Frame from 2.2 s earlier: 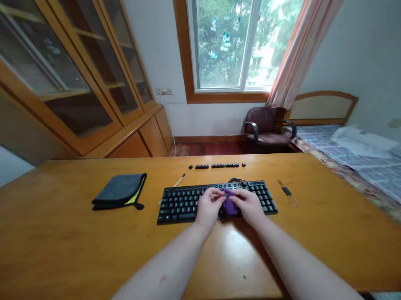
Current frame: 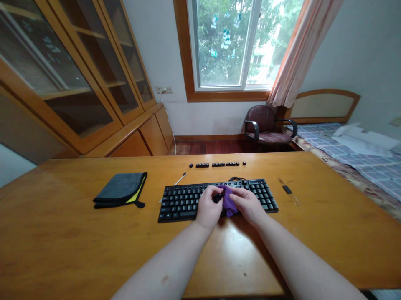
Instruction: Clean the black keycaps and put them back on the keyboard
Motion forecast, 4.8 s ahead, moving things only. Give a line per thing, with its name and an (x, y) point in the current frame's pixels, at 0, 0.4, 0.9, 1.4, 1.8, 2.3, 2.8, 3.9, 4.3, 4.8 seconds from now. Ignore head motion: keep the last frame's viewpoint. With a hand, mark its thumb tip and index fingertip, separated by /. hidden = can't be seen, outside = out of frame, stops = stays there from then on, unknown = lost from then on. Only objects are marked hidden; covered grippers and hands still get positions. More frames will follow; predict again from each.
purple cleaning cloth: (229, 202) (231, 205) (229, 204) (235, 202) (235, 199) (240, 204) hidden hidden hidden hidden
black keycap: (221, 194) (220, 200) (221, 198) (224, 197) (225, 190) (228, 193) (227, 196) (242, 180) stops
left hand: (224, 197)/(221, 193) (226, 200)/(226, 200) (225, 200)/(222, 201) (224, 201)/(218, 202) (225, 194)/(219, 190) (225, 194)/(228, 186) (226, 196)/(224, 180) (230, 203)/(231, 193) stops
right hand: (230, 195)/(224, 187) (229, 196)/(231, 197) (229, 197)/(229, 194) (232, 193)/(235, 195) (237, 189)/(236, 188) (233, 195)/(230, 189) (229, 200)/(225, 196) (245, 181)/(242, 179) stops

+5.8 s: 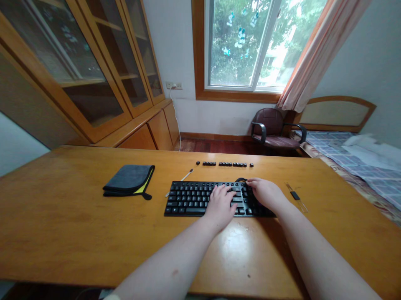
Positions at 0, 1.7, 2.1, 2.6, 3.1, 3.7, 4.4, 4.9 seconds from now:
purple cleaning cloth: hidden hidden (247, 199) (250, 199) (246, 192) (240, 200) stops
black keycap: (251, 165) (255, 166) (241, 193) (242, 196) (236, 194) (237, 196) stops
left hand: (236, 205)/(237, 194) (236, 205)/(237, 194) (236, 199)/(239, 185) (238, 201)/(243, 199) (235, 199)/(236, 194) (237, 200)/(236, 193) (237, 201)/(236, 199) (236, 199)/(236, 197)
right hand: (253, 186)/(245, 184) (254, 166)/(252, 166) (241, 198)/(239, 192) (241, 199)/(240, 194) (250, 192)/(246, 186) (248, 191)/(238, 188) (242, 199)/(240, 197) (241, 199)/(239, 196)

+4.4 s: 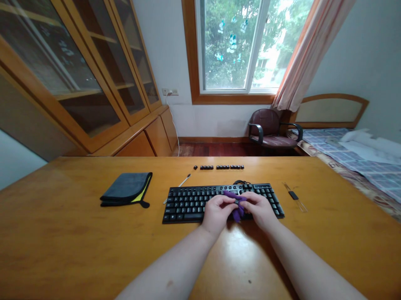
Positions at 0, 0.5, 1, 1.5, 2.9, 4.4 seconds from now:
left hand: (235, 205)/(235, 202) (235, 203)/(234, 200) (235, 203)/(236, 196) (234, 201)/(235, 192) (237, 204)/(236, 195) (230, 205)/(235, 198)

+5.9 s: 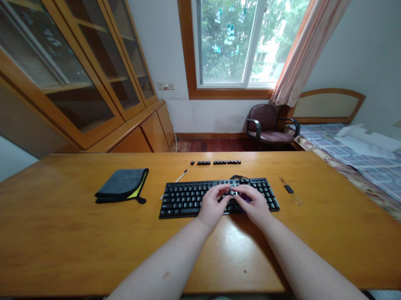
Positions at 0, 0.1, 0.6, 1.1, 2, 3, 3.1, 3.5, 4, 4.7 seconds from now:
purple cleaning cloth: (246, 198) (246, 198) (247, 198) (245, 200) (256, 189) hidden hidden hidden hidden hidden
black keyboard: (219, 197) (219, 197) (219, 197) (219, 197) (219, 197) (219, 197) (219, 197) (219, 197) (219, 199) (228, 195)
black keycap: (231, 192) (231, 192) (232, 191) (230, 192) (245, 175) (237, 177) (237, 178) (237, 180) (238, 181) hidden
left hand: (229, 196)/(230, 187) (229, 196)/(230, 187) (229, 194)/(233, 187) (227, 194)/(228, 181) (237, 213)/(227, 184) unknown
right hand: (236, 196)/(232, 190) (236, 196)/(232, 190) (236, 195)/(235, 193) (234, 198)/(230, 192) (247, 177)/(244, 173) (240, 180)/(237, 179) (240, 181)/(236, 179) (238, 181)/(236, 181) (238, 183)/(238, 181) (245, 165)/(246, 163)

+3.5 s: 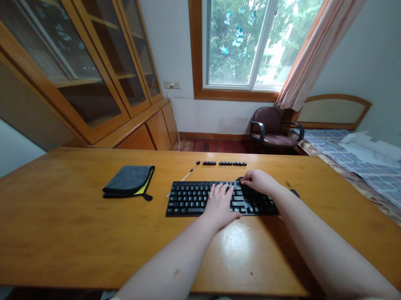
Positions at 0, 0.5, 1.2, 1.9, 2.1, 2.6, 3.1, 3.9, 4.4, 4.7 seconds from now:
purple cleaning cloth: hidden hidden hidden hidden hidden hidden (244, 190) (241, 195) (241, 192) (235, 195)
black keyboard: (224, 198) (224, 199) (234, 196) stops
black keycap: (245, 164) (245, 164) (245, 164) (246, 164) (248, 163) (237, 190) stops
right hand: (243, 182)/(241, 183) (243, 184)/(243, 183) (251, 167)/(250, 165) (247, 166)/(246, 165) (248, 165)/(247, 164) (238, 194)/(233, 187) (246, 193)/(245, 182) (246, 186)/(246, 188) (245, 187)/(242, 184) (239, 196)/(235, 186)

